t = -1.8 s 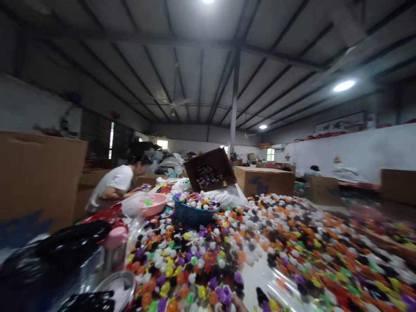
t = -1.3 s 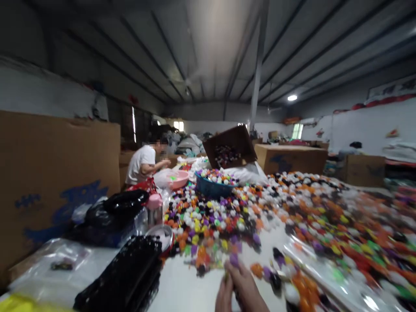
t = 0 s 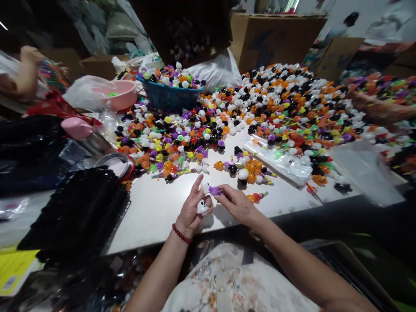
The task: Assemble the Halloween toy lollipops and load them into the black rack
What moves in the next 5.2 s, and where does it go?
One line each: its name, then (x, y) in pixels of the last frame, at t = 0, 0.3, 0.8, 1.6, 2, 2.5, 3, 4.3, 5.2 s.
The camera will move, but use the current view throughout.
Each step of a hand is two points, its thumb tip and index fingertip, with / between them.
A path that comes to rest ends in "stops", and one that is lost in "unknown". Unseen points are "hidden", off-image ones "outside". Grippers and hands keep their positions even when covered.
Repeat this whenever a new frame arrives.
lollipop stick with purple ornament: (215, 191) (217, 188) (216, 194) (212, 185) (219, 181) (226, 176) (226, 176) hidden hidden
white ghost topper: (205, 188) (204, 189) (206, 191) (204, 183) (208, 180) (213, 176) (218, 172) hidden hidden
white ghost topper: (203, 207) (202, 209) (205, 209) (199, 207) (185, 197) (186, 195) (184, 196) (211, 180) hidden
lollipop stick with white ornament: hidden hidden hidden hidden hidden (197, 184) (198, 185) (220, 175) hidden
left hand: (205, 189)/(204, 176) (204, 188)/(207, 191) (205, 188)/(209, 190) (191, 185)/(198, 190) (182, 190)/(186, 190) (179, 188)/(186, 189) (175, 187)/(187, 191) (187, 180)/(188, 187) (190, 176)/(190, 181)
right hand: (216, 194)/(214, 191) (219, 191)/(215, 194) (219, 198)/(215, 192) (216, 183)/(217, 189) (218, 173)/(214, 169) (200, 176)/(200, 176) (199, 187)/(200, 187) (214, 174)/(217, 179) (201, 170)/(200, 165)

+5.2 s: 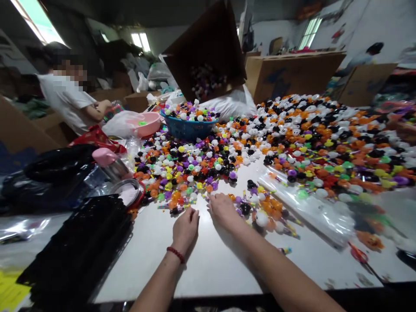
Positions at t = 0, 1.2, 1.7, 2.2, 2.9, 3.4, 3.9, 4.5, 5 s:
lollipop stick with white ornament: hidden hidden hidden (294, 252) (265, 249) (261, 231) (260, 262) hidden hidden
left hand: (197, 212)/(196, 218) (252, 165)/(251, 154) (259, 156)/(257, 149) (250, 158)/(251, 154) (199, 220)/(197, 209) (191, 216)/(194, 208) (217, 254)/(213, 231) (231, 285)/(228, 261) unknown

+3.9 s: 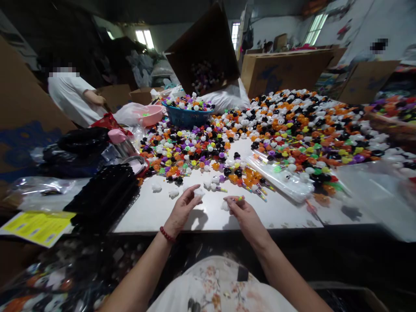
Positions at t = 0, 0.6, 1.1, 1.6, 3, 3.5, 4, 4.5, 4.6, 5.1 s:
lollipop stick with white ornament: (229, 203) hidden hidden hidden (225, 218) (224, 212) (238, 198) hidden hidden hidden
white ghost topper: (198, 194) hidden hidden (206, 209) (214, 219) (214, 214) (230, 196) (232, 193) (232, 192) (233, 189)
left hand: (199, 197)/(199, 187) (205, 209)/(206, 201) unknown
right hand: (229, 201)/(225, 200) (218, 197)/(216, 201) unknown

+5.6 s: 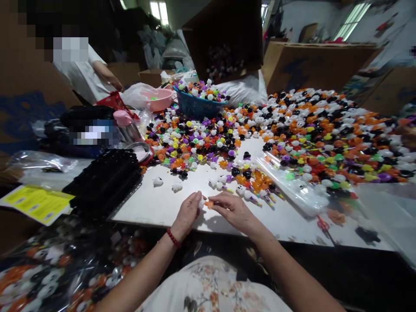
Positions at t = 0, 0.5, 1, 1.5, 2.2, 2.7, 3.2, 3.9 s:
white ghost topper: (177, 186) (177, 186) (177, 186) (177, 186) (177, 186) (172, 188) (167, 190) (188, 194)
lollipop stick with orange ornament: (209, 205) (212, 199) (212, 196) (209, 201) (211, 203) hidden hidden hidden
left hand: (201, 194)/(206, 201) (201, 189)/(204, 200) (200, 188)/(204, 199) (201, 190)/(204, 203) (205, 190)/(206, 202) (184, 187)/(180, 180) (172, 185)/(174, 187) (182, 184)/(188, 191)
right hand: (212, 205)/(207, 200) (219, 204)/(208, 199) (219, 201)/(209, 194) (212, 201)/(210, 201) (211, 202)/(212, 204) (233, 176)/(233, 172) (190, 168)/(185, 165) (201, 199)/(195, 196)

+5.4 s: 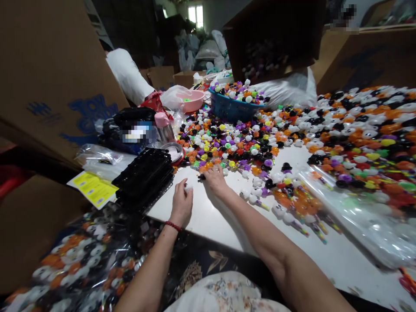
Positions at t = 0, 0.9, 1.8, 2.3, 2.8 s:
white ghost topper: (187, 186) (223, 209) (242, 199) hidden hidden
lollipop stick with black ornament: (203, 177) (236, 209) (251, 203) hidden hidden
black Halloween topper: (204, 176) (204, 176) (204, 176) (216, 185) (214, 195)
lollipop stick with white ornament: hidden hidden hidden (227, 172) (230, 191)
left hand: (192, 189)/(189, 180) (224, 196)/(227, 205) (228, 193)/(230, 200) (222, 182)/(218, 180) (213, 184)/(215, 192)
right hand: (208, 177)/(203, 175) (243, 212)/(235, 211) (257, 207)/(254, 208) (234, 176)/(226, 171) (229, 193)/(224, 185)

